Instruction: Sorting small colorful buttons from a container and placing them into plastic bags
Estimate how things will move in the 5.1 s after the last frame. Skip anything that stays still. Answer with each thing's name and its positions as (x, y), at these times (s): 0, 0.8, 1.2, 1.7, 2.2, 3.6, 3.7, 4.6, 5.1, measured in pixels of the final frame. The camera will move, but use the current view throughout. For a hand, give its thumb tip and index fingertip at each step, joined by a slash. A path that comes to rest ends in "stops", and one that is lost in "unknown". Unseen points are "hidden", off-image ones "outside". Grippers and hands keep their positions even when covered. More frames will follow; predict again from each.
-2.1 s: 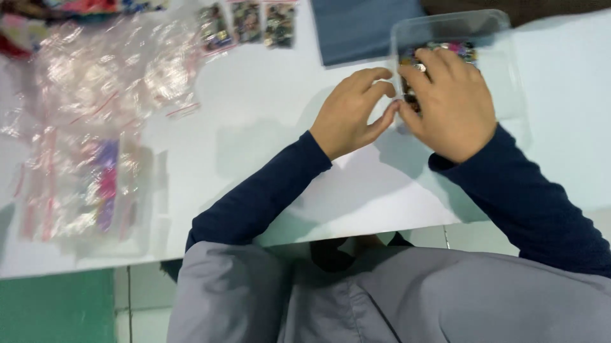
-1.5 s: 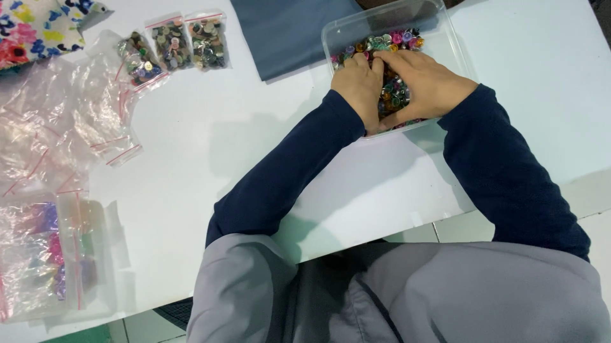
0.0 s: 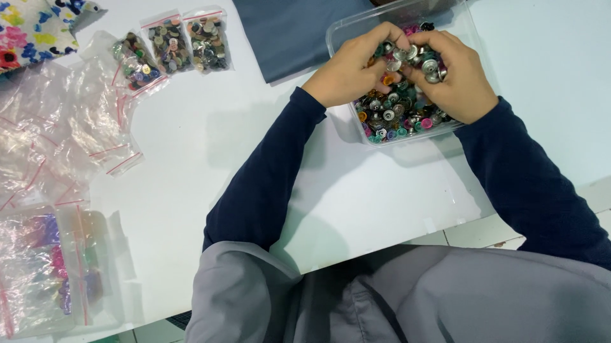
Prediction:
teal button: hidden hidden hidden hidden hidden (285, 91) (266, 109) (242, 132) (243, 132)
teal button: hidden hidden hidden hidden (412, 60) hidden hidden (288, 109) (287, 109)
left hand: (379, 61)/(404, 51) (392, 58)/(407, 59) (404, 76)/(411, 54) (386, 92)/(395, 60) (375, 78)/(386, 62) (299, 84)/(295, 76) (283, 99)/(271, 98) (265, 122)/(254, 118) (266, 121)/(256, 117)
right hand: (406, 68)/(406, 44) (406, 70)/(408, 54) (417, 63)/(441, 58) (407, 98)/(396, 57) (408, 71)/(400, 59) (388, 63)/(398, 53) (360, 68)/(371, 61) (279, 113)/(281, 108) (280, 116)/(277, 108)

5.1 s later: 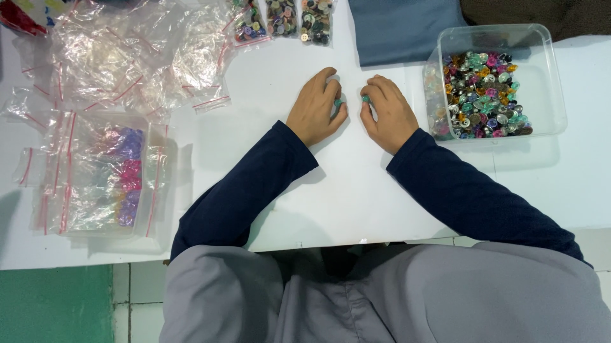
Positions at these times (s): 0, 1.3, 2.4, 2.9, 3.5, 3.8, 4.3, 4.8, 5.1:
teal button: (338, 102) (354, 99) stops
teal button: hidden hidden hidden hidden (492, 92) (505, 86) hidden hidden hidden
left hand: (346, 104)/(337, 98) (344, 109)/(334, 94) (381, 91)/(378, 82) (455, 113)/(460, 96) (458, 95)/(454, 93) (461, 96)/(462, 88) (472, 94)/(464, 88) (482, 81)/(490, 49) (483, 75)/(488, 78)
right hand: (363, 101)/(362, 93) (363, 103)/(364, 96) (405, 126)/(408, 106) (479, 128)/(480, 85) (488, 101)/(484, 88) (495, 96)/(490, 83) (504, 82)/(487, 86) (510, 73)/(483, 88) (497, 87)/(479, 89)

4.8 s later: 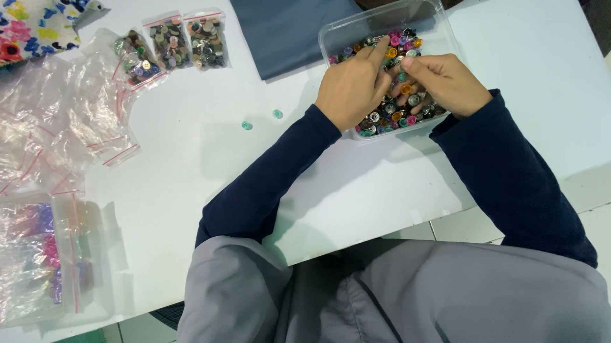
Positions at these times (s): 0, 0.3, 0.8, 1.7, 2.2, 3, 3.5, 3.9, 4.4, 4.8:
teal button: (246, 126) (246, 126) (246, 126) hidden hidden (257, 120) stops
left hand: (384, 71)/(384, 35) (376, 68)/(383, 70) (323, 95)/(333, 92) (220, 135)/(213, 130) (219, 136)/(216, 130) (219, 135)/(217, 130) (220, 137)/(217, 126) (220, 137)/(216, 125) (219, 136)/(216, 124) (235, 134)/(222, 118)
right hand: (402, 60)/(388, 78) (395, 76)/(384, 80) (356, 74)/(378, 92) (227, 131)/(233, 121) (228, 132)/(235, 121) (255, 124)/(259, 118) (260, 121)/(260, 111) (285, 115)/(279, 105) (289, 113)/(287, 107) (288, 114)/(285, 105)

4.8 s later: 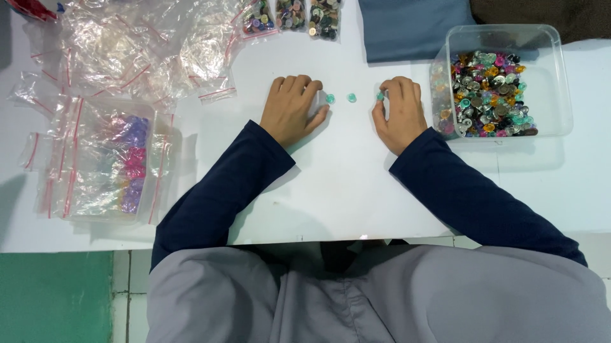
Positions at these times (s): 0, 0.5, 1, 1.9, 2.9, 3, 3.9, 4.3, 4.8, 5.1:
left hand: (325, 106)/(320, 88) (328, 105)/(334, 94) (327, 105)/(333, 91) (450, 133)/(462, 93) (483, 69)/(503, 62) (484, 72)/(505, 63) (489, 72)/(503, 68) (499, 71)/(508, 71) (516, 56)/(503, 70) (529, 61)/(505, 75)
right hand: (379, 101)/(381, 91) (350, 98)/(353, 90) (351, 101)/(358, 83) (474, 126)/(476, 83) (520, 87)/(501, 63) (526, 88)/(500, 63) (516, 81)/(497, 74) (521, 75)/(499, 71) (526, 75)/(506, 62) (524, 67)/(501, 73)

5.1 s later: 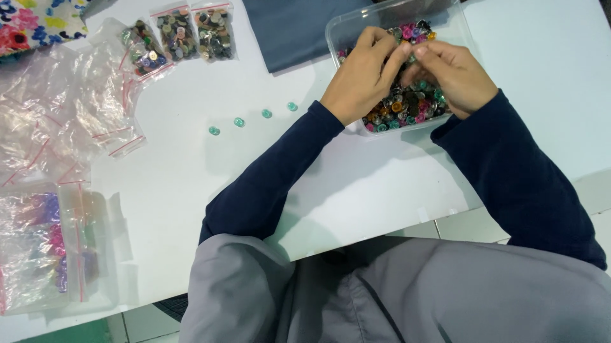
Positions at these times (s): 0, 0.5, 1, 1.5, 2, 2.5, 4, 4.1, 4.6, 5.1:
teal button: hidden hidden (295, 120) hidden hidden hidden hidden hidden (273, 119) (273, 119)
left hand: (406, 49)/(397, 63) (404, 76)/(400, 65) (298, 119)/(295, 115) (281, 124)/(279, 122) (280, 120)/(276, 112) (281, 120)/(279, 108) (276, 122)/(278, 106) (275, 121)/(277, 104) (358, 91)/(365, 79) (380, 72)/(378, 94)
right hand: (415, 49)/(399, 59) (399, 58)/(393, 60) (345, 53)/(343, 51) (302, 115)/(300, 114) (291, 123)/(281, 103) (300, 119)/(286, 100) (296, 119)/(288, 98) (296, 125)/(285, 98) (379, 110)/(370, 52) (381, 109)/(377, 70)

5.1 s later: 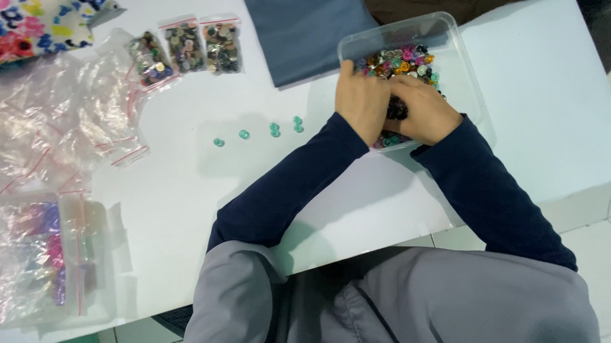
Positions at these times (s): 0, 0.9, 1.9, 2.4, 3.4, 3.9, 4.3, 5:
left hand: (381, 89)/(379, 110) (364, 96)/(372, 106) (370, 91)/(364, 69) (282, 113)/(291, 88) (226, 149)/(227, 145) (231, 150)/(232, 144) (232, 152)/(233, 143) (226, 154)/(234, 141)
right hand: (381, 125)/(378, 87) (402, 88)/(393, 78) (385, 87)/(372, 77) (366, 57)/(371, 59) (240, 148)/(230, 127) (249, 142)/(241, 134) (255, 142)/(241, 131) (257, 142)/(244, 130)

